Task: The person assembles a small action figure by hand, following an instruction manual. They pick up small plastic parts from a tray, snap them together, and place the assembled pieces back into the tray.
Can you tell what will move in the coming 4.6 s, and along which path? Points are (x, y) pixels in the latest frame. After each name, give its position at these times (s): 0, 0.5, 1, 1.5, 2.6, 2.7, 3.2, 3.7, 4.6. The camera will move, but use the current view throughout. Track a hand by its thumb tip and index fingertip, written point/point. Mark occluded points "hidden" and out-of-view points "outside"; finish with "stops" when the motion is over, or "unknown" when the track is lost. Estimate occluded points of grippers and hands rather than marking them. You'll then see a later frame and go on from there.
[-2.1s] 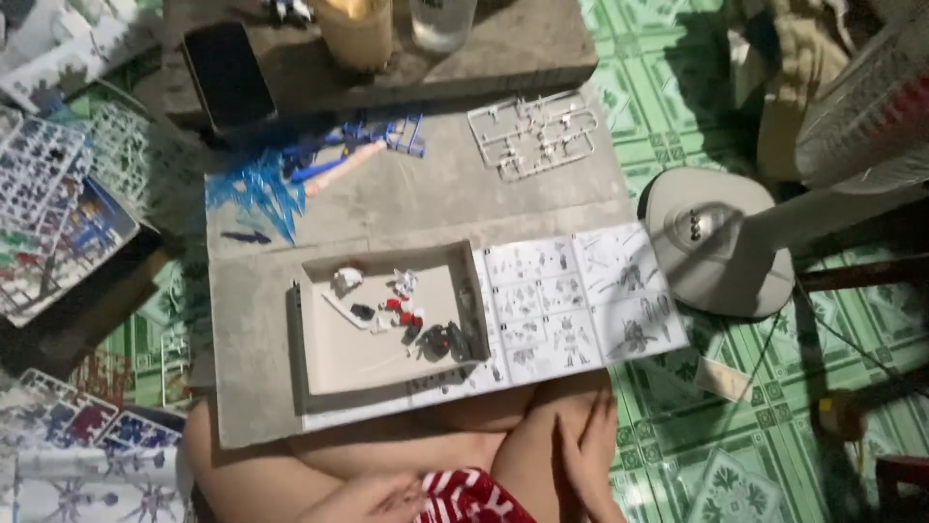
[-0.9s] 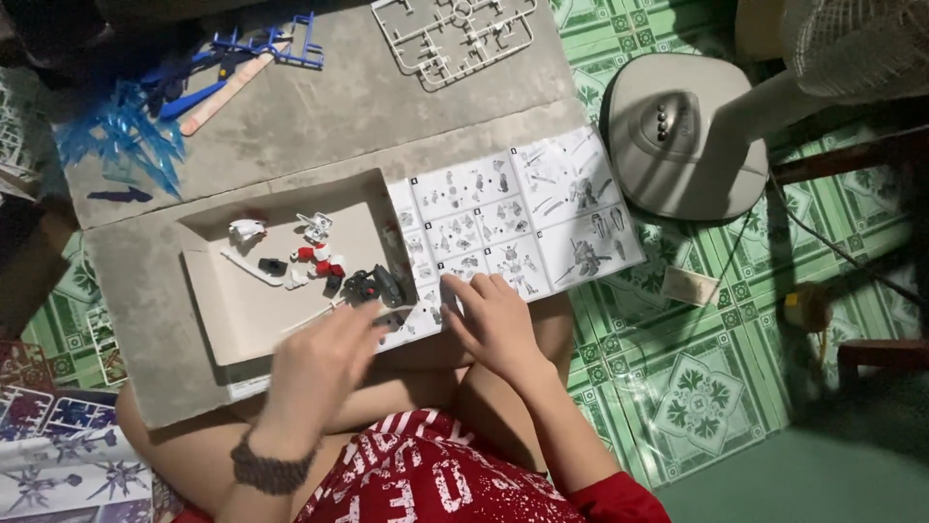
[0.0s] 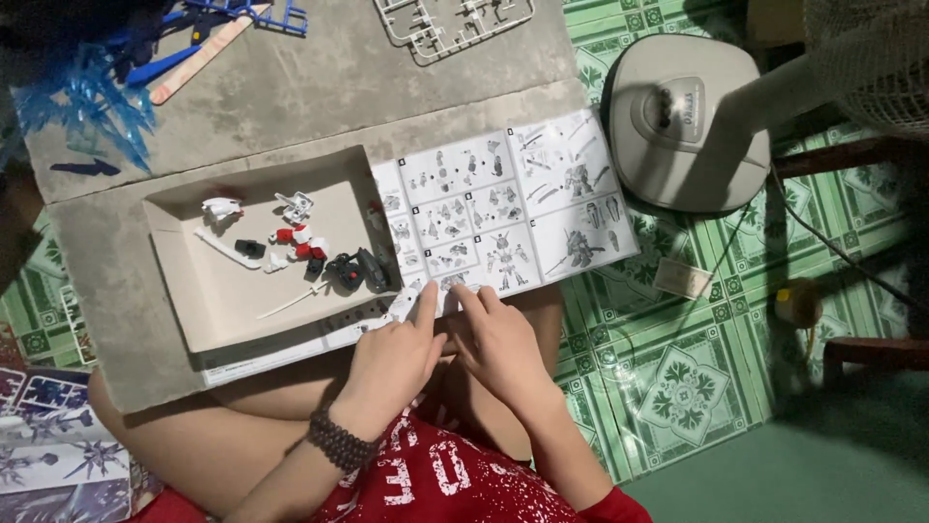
left hand: (440, 336)/(428, 281) (443, 326)/(421, 276) (444, 327)/(421, 276) (442, 324)/(430, 270) (443, 326)/(432, 266) (443, 326)/(433, 269) (423, 353)/(416, 294) (445, 313)/(433, 254) (428, 319)/(419, 260)
right hand: (460, 334)/(456, 288) (483, 284)/(500, 242) (490, 253)/(532, 226) (491, 254)/(532, 226) (494, 254)/(532, 227) (494, 255)/(532, 228) (487, 243)/(521, 216) (491, 240)/(525, 206) (447, 292)/(434, 236)

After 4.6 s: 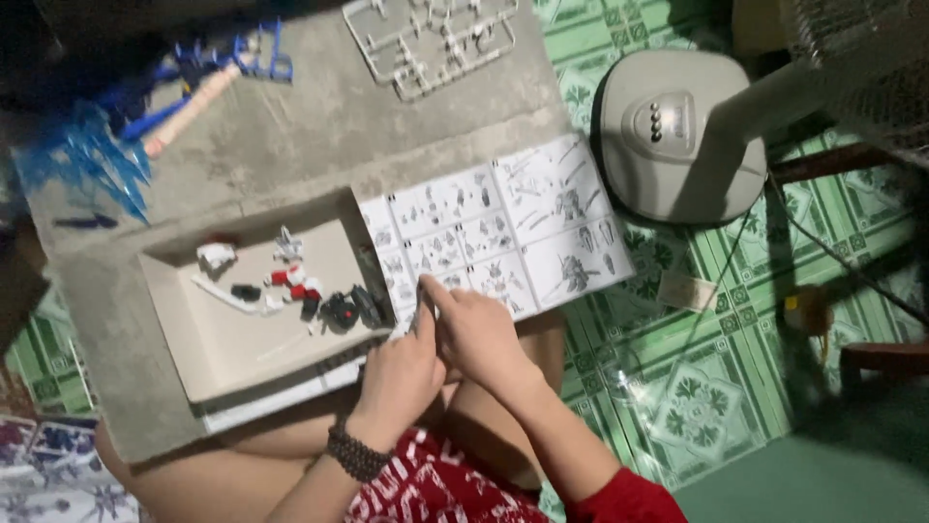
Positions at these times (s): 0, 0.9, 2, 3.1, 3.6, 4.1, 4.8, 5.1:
small white plastic part: hidden hidden (339, 232) (409, 348) (419, 350) (421, 356) (422, 362) (421, 367)
left hand: (427, 354)/(416, 297) (431, 365)/(420, 305) (356, 271)/(351, 264) (401, 371)/(399, 347) (416, 371)/(406, 335) (421, 375)/(408, 349) (424, 383)/(418, 334) (424, 388)/(421, 340)
right hand: (444, 327)/(429, 274) (433, 322)/(428, 276) (445, 315)/(433, 287) (410, 371)/(410, 341) (431, 363)/(421, 338) (430, 364)/(414, 346) (434, 360)/(428, 357) (431, 363)/(420, 353)

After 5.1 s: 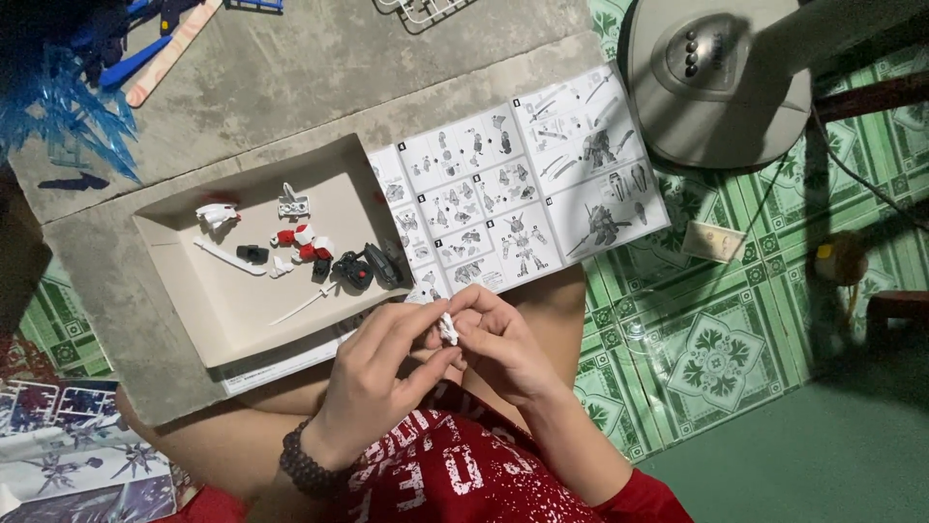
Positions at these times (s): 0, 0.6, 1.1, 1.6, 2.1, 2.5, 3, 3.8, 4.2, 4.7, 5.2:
small white plastic part: (449, 328) (454, 327) (478, 299) (473, 342) (494, 265) (457, 261) (447, 285) (431, 305) (420, 298) (431, 305) (442, 313)
left hand: (453, 351)/(450, 302) (460, 363)/(444, 309) (275, 288)/(281, 268) (285, 270)/(286, 257) (365, 214)/(376, 201) (386, 204)/(390, 202) (407, 289)/(420, 291) (407, 294)/(415, 288) (400, 292)/(414, 285) (400, 292)/(408, 286) (403, 313)/(415, 300)
right hand: (460, 324)/(447, 313) (465, 343)/(458, 320) (485, 308)/(471, 289) (477, 351)/(465, 335) (492, 272)/(491, 253) (463, 269)/(459, 246) (457, 293)/(450, 274) (434, 311)/(436, 289) (420, 311)/(420, 293) (413, 299)/(410, 289) (414, 315)/(413, 301)

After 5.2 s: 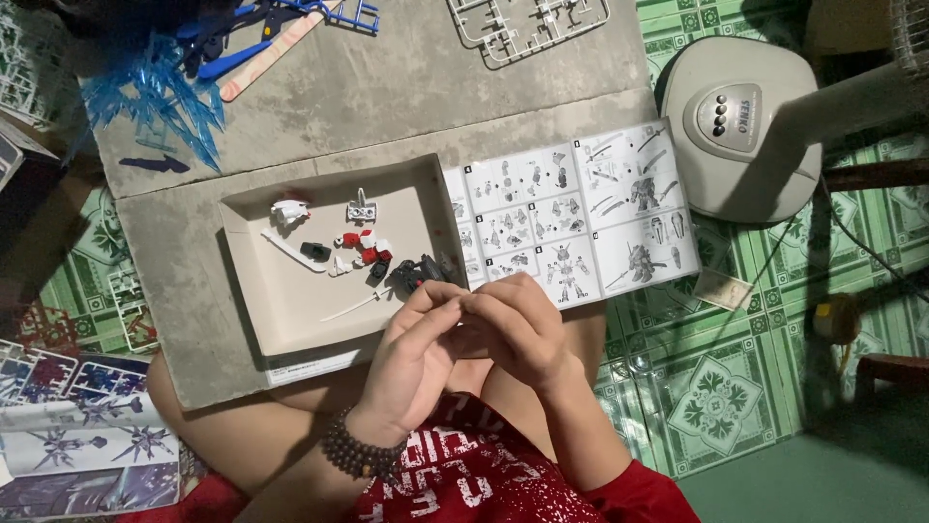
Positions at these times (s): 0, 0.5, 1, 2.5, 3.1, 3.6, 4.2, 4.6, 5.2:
small white plastic part: (490, 312) (499, 319) hidden (503, 344) (500, 331) (487, 348) (478, 334) (470, 359) (480, 375)
tiny red plastic part: hidden hidden hidden (488, 344) (491, 327) (482, 331) (470, 336) (470, 365) (476, 392)
left hand: (452, 310)/(464, 298) (478, 334)/(482, 313) (471, 320)/(478, 306) (483, 349)/(484, 341) (484, 344)/(486, 316) (482, 361)/(488, 351) (476, 348)/(467, 336) (470, 376)/(466, 369) (458, 398)/(470, 393)
right hand: (463, 312)/(466, 298) (482, 328)/(480, 315) (475, 330)/(482, 312) (485, 354)/(494, 340) (506, 340)/(501, 319) (496, 351)/(507, 342) (486, 341)/(491, 330) (482, 370)/(481, 359) (479, 401)/(488, 390)

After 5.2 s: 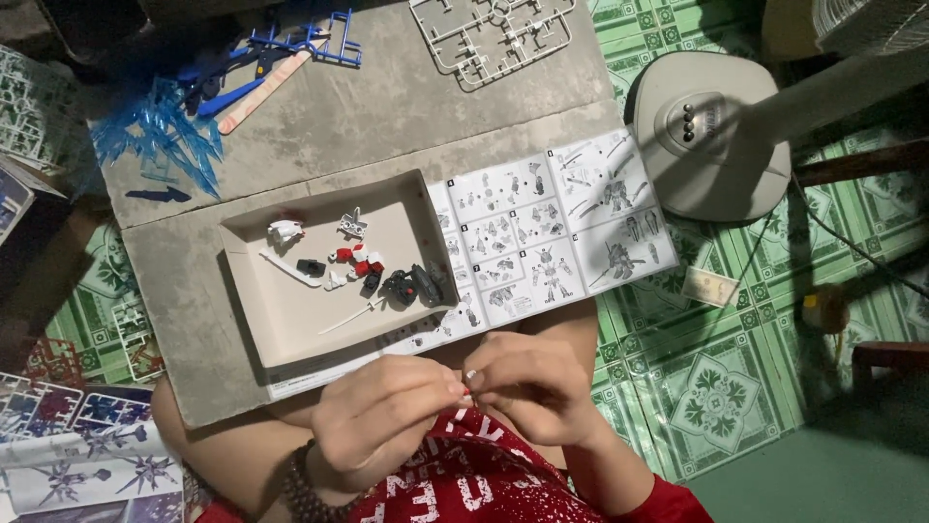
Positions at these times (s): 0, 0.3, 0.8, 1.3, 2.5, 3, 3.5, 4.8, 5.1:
small white plastic part: (470, 376) (464, 380) (464, 386) (456, 373) (464, 307) (463, 344) (455, 337) (474, 324) (472, 308)
tiny red plastic part: (466, 391) (459, 395) (458, 399) (452, 388) (425, 284) (449, 342) (446, 336) hidden (473, 312)
left hand: (450, 398)/(460, 391) (447, 405)/(454, 393) (449, 412)/(453, 401) (446, 397)/(447, 391) (423, 285)/(433, 277) (447, 356)/(443, 342) (440, 347)/(445, 332) (334, 308)/(349, 296) (373, 300)/(382, 296)
right hand: (471, 402)/(477, 389) (470, 403)/(472, 395) (477, 407)/(477, 402) (464, 396)/(463, 389) (456, 325)/(460, 293) (468, 370)/(473, 341) (466, 365)/(462, 339) (474, 333)/(469, 316) (470, 321)/(471, 285)

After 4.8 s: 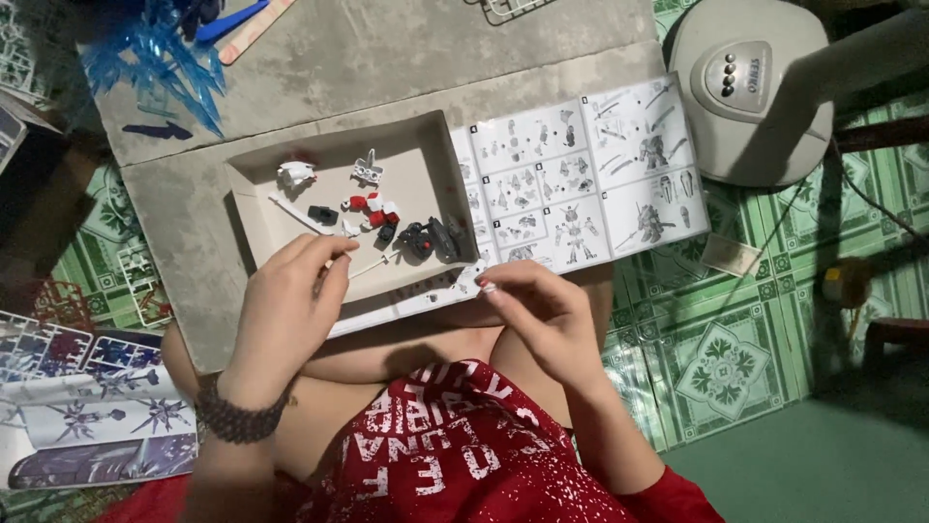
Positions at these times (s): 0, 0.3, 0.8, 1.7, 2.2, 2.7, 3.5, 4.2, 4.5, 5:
small white plastic part: (489, 288) (486, 272) (461, 304) (477, 279) (436, 315) (454, 292) (462, 282) (464, 263) (453, 257) (448, 264)
tiny red plastic part: hidden (488, 276) (482, 276) (471, 276) (428, 312) (449, 288) (464, 284) (454, 264) (447, 264) (433, 263)
dark gray oblong plastic part: (386, 234) (386, 234) (386, 234) (386, 234) (386, 234) (386, 234) (386, 234) (385, 230) (415, 263) (408, 262)
left hand: (340, 265)/(356, 253) (381, 259)/(391, 254) (393, 259)/(424, 242) (293, 252)/(300, 220) (339, 254)/(335, 236) (347, 254)/(337, 239) (271, 262)/(299, 237) (396, 247)/(381, 229) (428, 282)/(430, 235) (434, 280)/(419, 247)
right hand: (489, 297)/(484, 279) (484, 285)/(486, 247) (464, 313)/(454, 290) (477, 298)/(473, 272) (436, 325)/(432, 306) (460, 297)/(453, 282) (462, 293)/(467, 282) (459, 274)/(470, 250) (447, 269)/(457, 236) (448, 270)/(449, 251)

